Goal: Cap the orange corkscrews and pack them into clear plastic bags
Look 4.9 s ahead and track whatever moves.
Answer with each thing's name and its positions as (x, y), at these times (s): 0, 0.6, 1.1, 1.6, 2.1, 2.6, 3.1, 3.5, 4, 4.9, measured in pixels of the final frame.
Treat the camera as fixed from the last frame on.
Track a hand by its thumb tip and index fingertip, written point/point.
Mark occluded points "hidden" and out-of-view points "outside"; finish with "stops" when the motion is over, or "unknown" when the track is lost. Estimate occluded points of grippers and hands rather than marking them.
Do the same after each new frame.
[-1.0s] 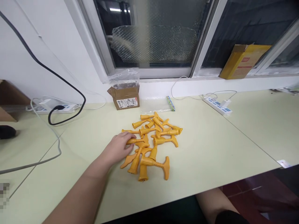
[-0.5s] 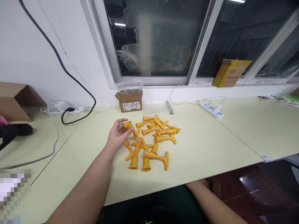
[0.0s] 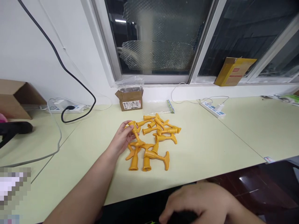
orange T-handle corkscrew: (138, 139) (144, 145) (151, 130) (144, 130) (133, 129) (105, 121) (84, 132) (84, 131) (83, 136) (83, 136)
orange corkscrew cap: (133, 126) (153, 136) (161, 129) (159, 132) (162, 129) (190, 116) (215, 122) (214, 123) (213, 125) (213, 125)
capped orange T-handle corkscrew: (166, 138) (166, 138) (166, 138) (166, 138) (166, 138) (166, 138) (166, 138) (166, 138) (166, 138) (150, 133)
left hand: (135, 126)/(132, 123) (146, 134)/(147, 132) (154, 128)/(153, 123) (139, 125)/(142, 128) (136, 121)/(132, 128) (107, 122)/(103, 122) (86, 138)/(83, 135) (86, 132)/(82, 131) (129, 134)/(132, 133) (143, 126)/(143, 124)

